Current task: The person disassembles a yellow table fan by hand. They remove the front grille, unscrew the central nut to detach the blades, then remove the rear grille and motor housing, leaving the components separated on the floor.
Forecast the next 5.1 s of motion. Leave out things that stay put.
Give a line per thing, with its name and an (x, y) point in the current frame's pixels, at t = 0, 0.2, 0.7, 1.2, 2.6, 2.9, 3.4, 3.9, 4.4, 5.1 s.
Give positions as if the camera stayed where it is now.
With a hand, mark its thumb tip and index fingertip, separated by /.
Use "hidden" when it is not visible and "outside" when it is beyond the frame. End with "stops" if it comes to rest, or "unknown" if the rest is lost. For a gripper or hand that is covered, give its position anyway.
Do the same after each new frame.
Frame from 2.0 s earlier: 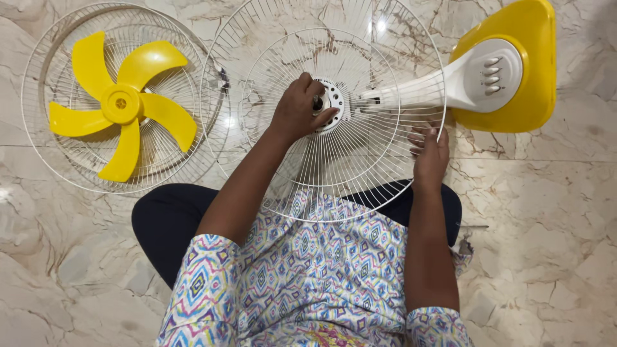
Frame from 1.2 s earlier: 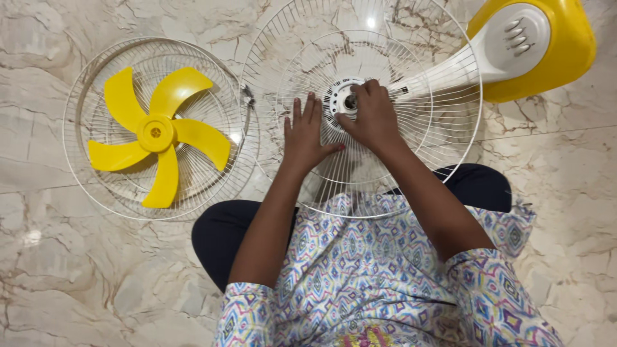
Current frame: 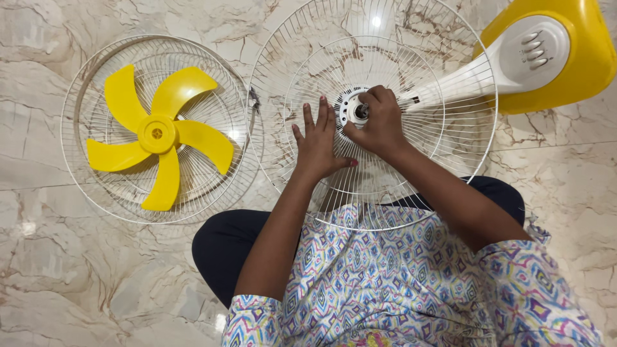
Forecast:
left hand: (355, 168)/(328, 107) (354, 169)/(329, 106) (354, 170)/(331, 107) (352, 173)/(334, 107) (349, 173)/(333, 104) (348, 169)/(332, 101) (349, 170)/(334, 104) (349, 172)/(334, 106) (349, 169)/(342, 105) (350, 172)/(343, 108)
right hand: (350, 121)/(361, 99) (352, 123)/(358, 99) (362, 132)/(354, 103) (364, 134)/(349, 102) (371, 134)/(347, 116) (345, 124)/(368, 98) (350, 122)/(369, 102) (362, 135)/(354, 108) (366, 133)/(353, 104) (362, 134)/(355, 110)

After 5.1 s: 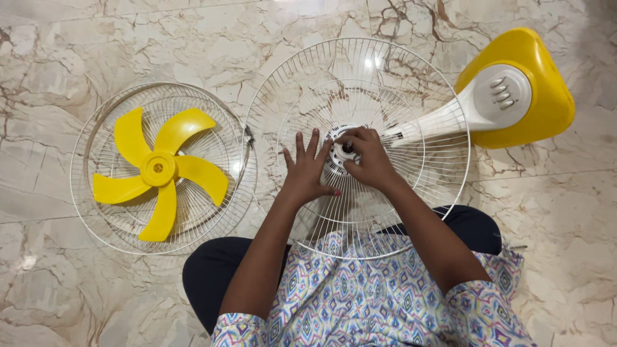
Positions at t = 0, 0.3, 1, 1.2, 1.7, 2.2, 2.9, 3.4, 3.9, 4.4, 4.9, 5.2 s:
left hand: (338, 197)/(329, 139) (342, 199)/(333, 139) (343, 173)/(335, 159) (339, 173)/(331, 166) (343, 173)/(329, 154) (344, 174)/(331, 138) (349, 177)/(331, 149) (348, 177)/(334, 166) (340, 174)/(329, 146) (342, 177)/(333, 142) (348, 177)/(328, 157) (347, 178)/(332, 166)
right hand: (347, 162)/(339, 140) (353, 164)/(340, 137) (350, 166)/(348, 134) (341, 167)/(349, 135) (340, 166)/(346, 137) (338, 165)/(346, 136) (357, 169)/(339, 144) (357, 155)/(344, 140) (340, 171)/(344, 140) (346, 168)/(340, 142) (355, 163)/(354, 134) (357, 157)/(351, 140)

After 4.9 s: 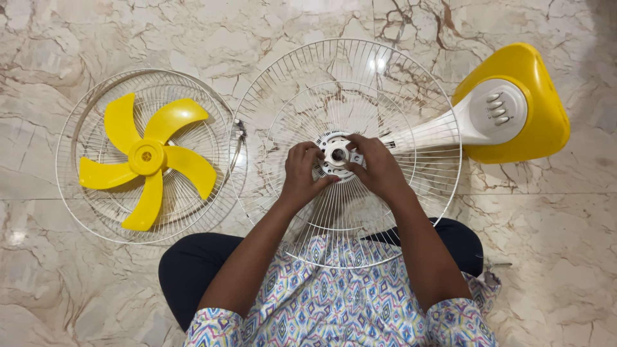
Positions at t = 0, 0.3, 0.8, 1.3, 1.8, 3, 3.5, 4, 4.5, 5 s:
left hand: (339, 180)/(321, 157) (338, 180)/(324, 167) (339, 180)/(324, 138) (340, 182)/(326, 146) (336, 181)/(324, 162) (340, 182)/(326, 164) (340, 180)/(324, 136) (340, 182)/(326, 147) (338, 182)/(327, 163) (337, 177)/(330, 156)
right hand: (347, 166)/(348, 136) (350, 160)/(345, 142) (352, 158)/(344, 142) (354, 150)/(355, 136) (333, 171)/(340, 139) (356, 155)/(351, 133) (334, 169)/(347, 135) (349, 166)/(342, 134) (354, 152)/(361, 126) (335, 163)/(360, 125)

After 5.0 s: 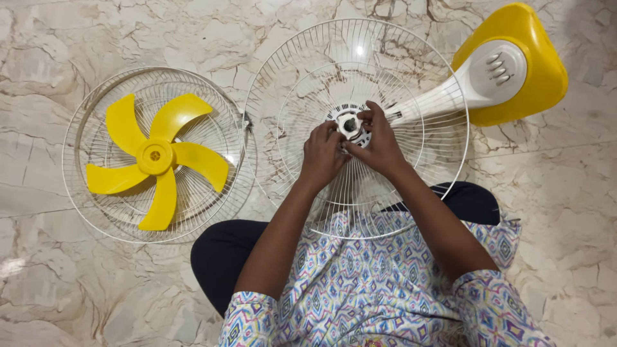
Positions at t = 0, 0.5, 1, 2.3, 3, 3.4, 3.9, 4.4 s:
left hand: (350, 158)/(342, 137) (353, 158)/(338, 121) (352, 159)/(337, 122) (351, 159)/(333, 117) (350, 158)/(333, 117) (349, 158)/(334, 117) (348, 159)/(332, 117) (349, 161)/(330, 121)
right hand: (348, 144)/(369, 103) (366, 137)/(355, 105) (350, 143)/(352, 104) (341, 138)/(361, 114) (344, 143)/(350, 114) (345, 141)/(356, 103) (343, 139)/(349, 115) (337, 140)/(354, 113)

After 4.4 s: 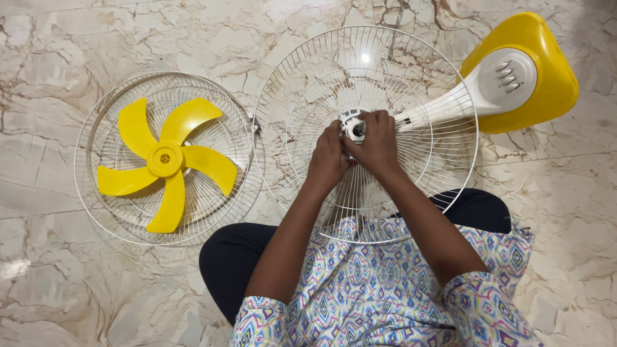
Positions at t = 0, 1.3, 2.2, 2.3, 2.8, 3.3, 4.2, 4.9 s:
right hand: (344, 140)/(361, 113) (346, 145)/(356, 116) (346, 142)/(358, 116) (348, 145)/(356, 118) (352, 148)/(354, 114) (349, 143)/(361, 107) (357, 148)/(360, 112) (350, 146)/(366, 109)

